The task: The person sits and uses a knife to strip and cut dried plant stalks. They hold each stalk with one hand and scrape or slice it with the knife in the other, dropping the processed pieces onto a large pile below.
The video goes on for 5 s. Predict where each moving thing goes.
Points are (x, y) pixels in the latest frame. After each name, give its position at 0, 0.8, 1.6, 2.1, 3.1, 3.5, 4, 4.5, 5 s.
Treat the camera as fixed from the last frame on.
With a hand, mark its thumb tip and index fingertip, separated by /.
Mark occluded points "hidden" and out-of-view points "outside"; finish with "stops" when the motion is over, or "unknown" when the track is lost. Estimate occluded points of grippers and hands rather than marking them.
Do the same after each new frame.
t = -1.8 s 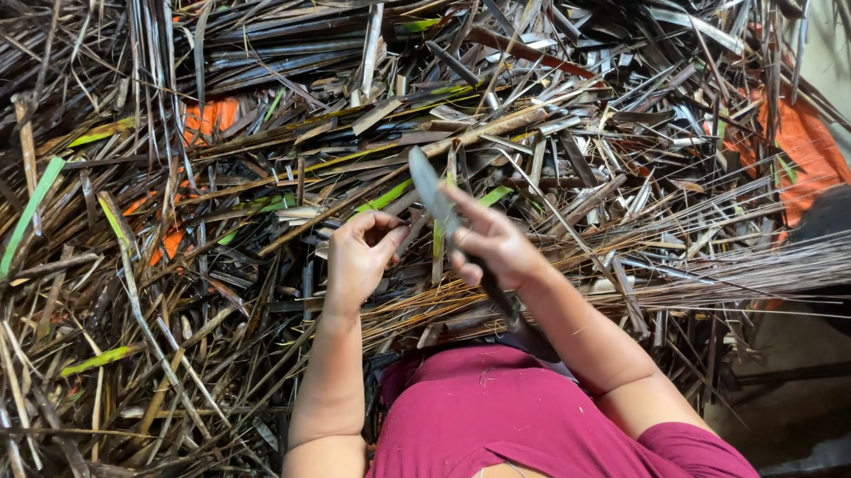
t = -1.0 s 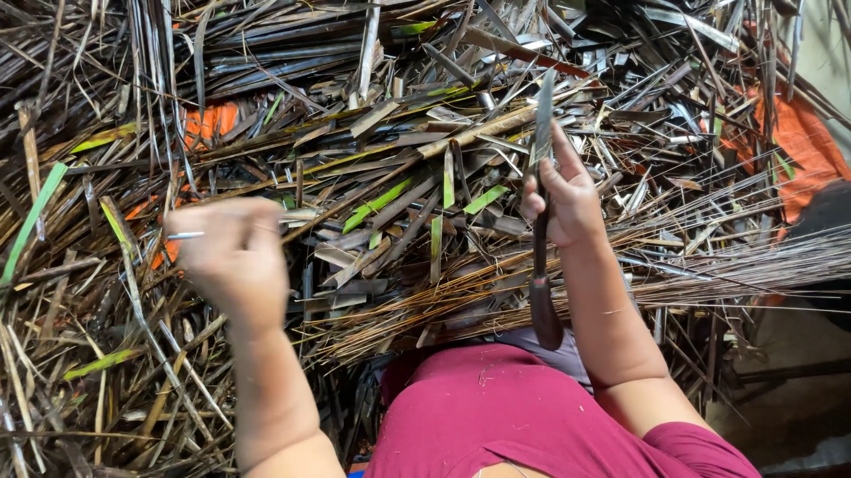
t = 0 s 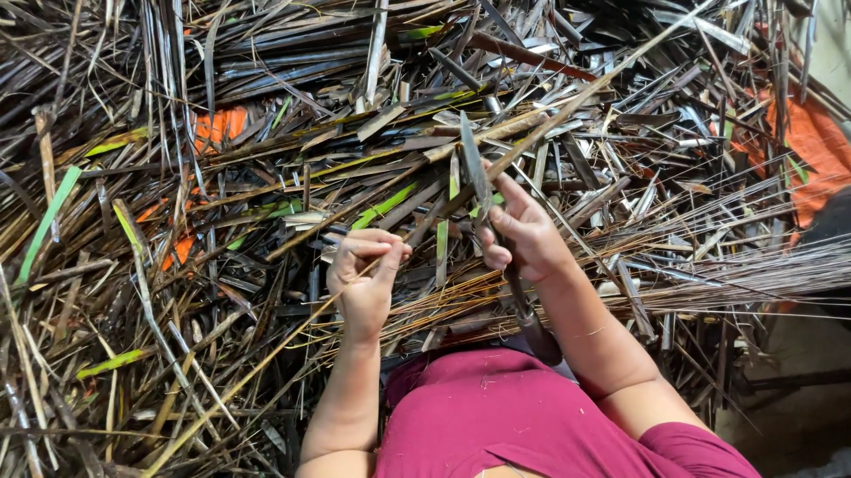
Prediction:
long knife with dark handle: (500, 242) (484, 229) (564, 145) (467, 263) (528, 245) (635, 266) (610, 292) (719, 316) (719, 239)
tan dried palm leaf stalk: (432, 219) (383, 245) (310, 232) (363, 304) (355, 297) (450, 256) hidden hidden hidden
dark green-brown palm leaf stalk: (352, 165) (352, 165) (352, 165) (352, 165) (352, 165) (352, 165) (352, 165) (352, 165) (351, 143)
left hand: (403, 243)/(388, 251) (407, 226)/(394, 237) (295, 232)/(289, 237) (412, 219)/(403, 234) (450, 244)/(443, 246) (336, 276)/(327, 275) (318, 223)/(309, 209) (428, 215)/(425, 191) (395, 146)/(392, 138)
right hand: (489, 214)/(484, 166) (463, 197)/(464, 153) (574, 74)/(578, 54) (446, 237)/(428, 191) (521, 220)/(506, 181) (635, 227)/(622, 211) (602, 261)/(583, 232) (743, 270)/(760, 232) (736, 228)/(758, 168)

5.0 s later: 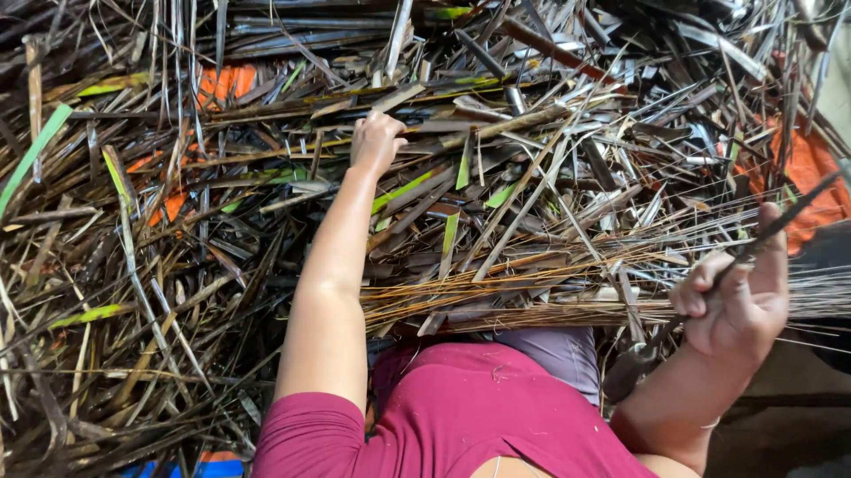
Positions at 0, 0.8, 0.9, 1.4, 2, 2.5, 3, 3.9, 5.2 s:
long knife with dark handle: (725, 276) (541, 254) (528, 255) (528, 273) (512, 259) (528, 244) (554, 210) (510, 259) (550, 229)
dark green-brown palm leaf stalk: (362, 130) (374, 134) (367, 164) (343, 258) (346, 276) (321, 288) (302, 291) (292, 270) (303, 317)
left hand: (405, 138)/(402, 129) (455, 127)/(450, 109) (463, 143)/(467, 136) (495, 218)/(501, 205) (467, 217)/(467, 225) (455, 217)/(466, 206) (460, 215)/(466, 212) (460, 202)/(458, 210) (431, 232)/(436, 229)
right hand: (745, 268)/(772, 212) (538, 245)/(558, 169) (521, 243)/(540, 165) (522, 249)/(525, 190) (509, 242)/(506, 197) (517, 209)/(520, 175) (556, 150)/(563, 121) (496, 225)/(500, 178) (545, 191)/(555, 146)

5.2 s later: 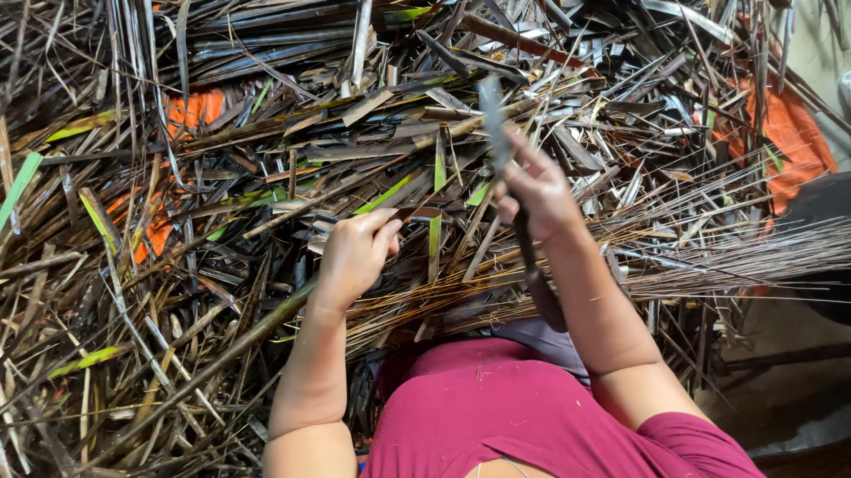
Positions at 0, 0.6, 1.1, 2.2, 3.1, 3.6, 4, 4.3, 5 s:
long knife with dark handle: (516, 206) (520, 217) (460, 260) (463, 247) (492, 226) (505, 212) (457, 260) (456, 247) (479, 223)
dark green-brown palm leaf stalk: (273, 321) (278, 315) (286, 310) (266, 286) (270, 323) (283, 315) (297, 287) (290, 294) (282, 316)
left hand: (398, 223)/(404, 220) (402, 224)/(405, 221) (406, 212)/(403, 223) (402, 199)/(404, 204) (402, 209)/(406, 200) (408, 217)/(400, 202) (402, 199)/(394, 200) (401, 199)/(403, 205) (411, 212)/(409, 210)
right hand: (506, 168)/(509, 122) (508, 174)/(512, 132) (440, 226)/(432, 184) (441, 216)/(435, 171) (477, 190)/(477, 141) (492, 173)/(489, 123) (440, 232)/(422, 186) (436, 217)/(425, 181) (460, 191)/(452, 168)

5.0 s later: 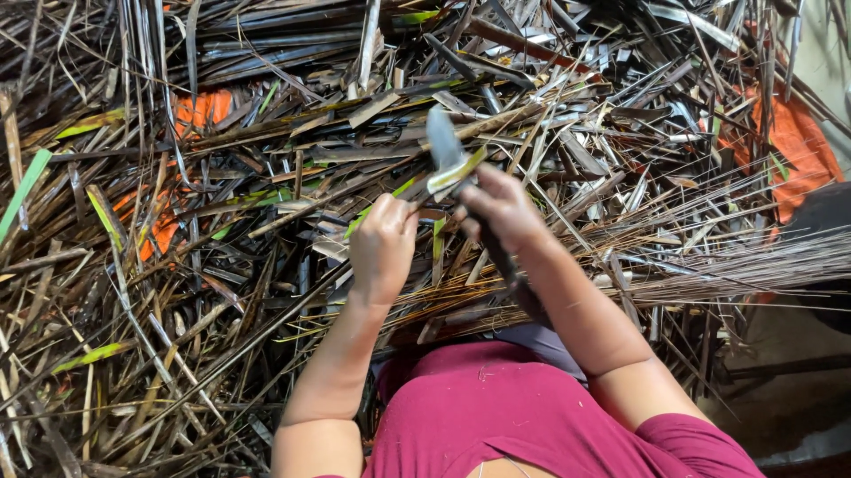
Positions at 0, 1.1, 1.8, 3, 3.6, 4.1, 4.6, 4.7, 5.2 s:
long knife with dark handle: (484, 226) (472, 248) (528, 199) (457, 257) (463, 242) (478, 218) (472, 231) (457, 250) (509, 207)
dark green-brown palm leaf stalk: (286, 316) (278, 282) (267, 288) (295, 286) (292, 285) (281, 304) (285, 298) (288, 296) (278, 295)
left hand: (416, 214)/(414, 212) (413, 205)/(411, 202) (386, 221)/(389, 218) (401, 204)/(402, 217) (405, 203)/(414, 207) (407, 209)/(408, 210) (388, 191)/(383, 189) (398, 191)/(393, 191) (397, 215)/(393, 212)
right hand: (466, 194)/(458, 171) (456, 218)/(454, 168) (525, 150)/(536, 108) (439, 226)/(424, 181) (438, 216)/(431, 178) (455, 191)/(457, 152) (455, 203)/(453, 150) (438, 224)/(431, 171) (494, 168)/(494, 123)

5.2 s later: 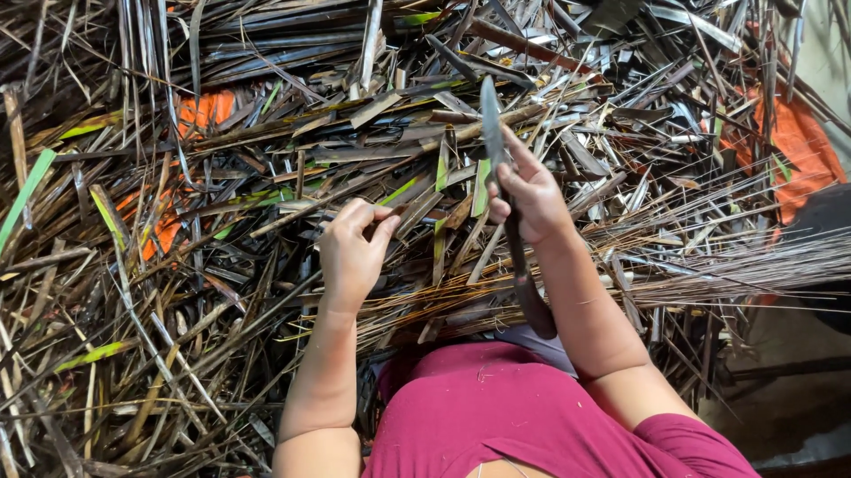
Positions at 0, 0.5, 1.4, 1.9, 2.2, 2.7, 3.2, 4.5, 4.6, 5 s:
long knife with dark handle: (511, 212) (461, 266) (500, 227) (524, 212) (577, 197) (506, 243) (476, 242) (510, 155) (515, 144) (561, 89)
dark green-brown palm leaf stalk: (279, 300) (274, 294) (259, 291) (252, 290) (196, 316) (119, 235) (405, 219) (370, 205) (364, 204) (286, 216)
left hand: (398, 220)/(395, 217) (391, 208)/(393, 208) (390, 218)/(396, 221) (373, 233)/(382, 226) (294, 229)/(298, 231) outside (387, 228)/(372, 236) (360, 209)/(357, 216) (351, 210)/(347, 213) (258, 219)/(256, 223)
right hand: (495, 173)/(495, 128) (437, 238)/(429, 189) (490, 187)/(490, 144) (521, 167)/(526, 128) (590, 144)/(596, 107) (491, 228)/(479, 169) (466, 216)/(454, 166) (492, 103)/(494, 68) (498, 89)/(498, 55) (578, 26)/(584, 8)

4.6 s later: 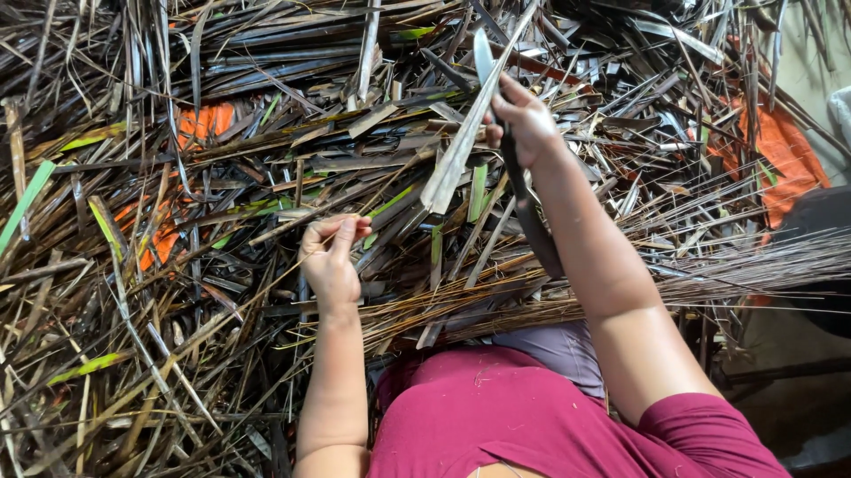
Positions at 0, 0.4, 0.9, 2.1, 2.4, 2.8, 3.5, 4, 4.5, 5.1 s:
long knife with dark handle: (511, 157) (554, 103) (430, 242) (439, 246) (508, 202) (538, 208) (462, 246) (491, 222) (522, 220) (584, 208)
dark green-brown palm leaf stalk: (364, 215) (288, 228) (344, 213) (357, 221) (344, 225) (309, 210) (356, 255) (413, 268) hidden hidden
left hand: (352, 221)/(348, 224) (260, 230)/(258, 235) (364, 187)/(357, 196) (392, 197)/(380, 211) (357, 207)/(350, 217) (335, 199)/(326, 209) (402, 214)/(391, 225) (416, 249)/(414, 247) (379, 215)/(381, 217) (465, 288)/(464, 292)
right hand: (493, 104)/(493, 71) (569, 44)/(574, 28) (407, 217)/(393, 173) (420, 221)/(414, 176) (502, 157)/(505, 117) (531, 164)/(536, 120) (448, 221)/(440, 171) (482, 195)/(488, 144) (515, 190)/(528, 137) (585, 190)/(610, 134)

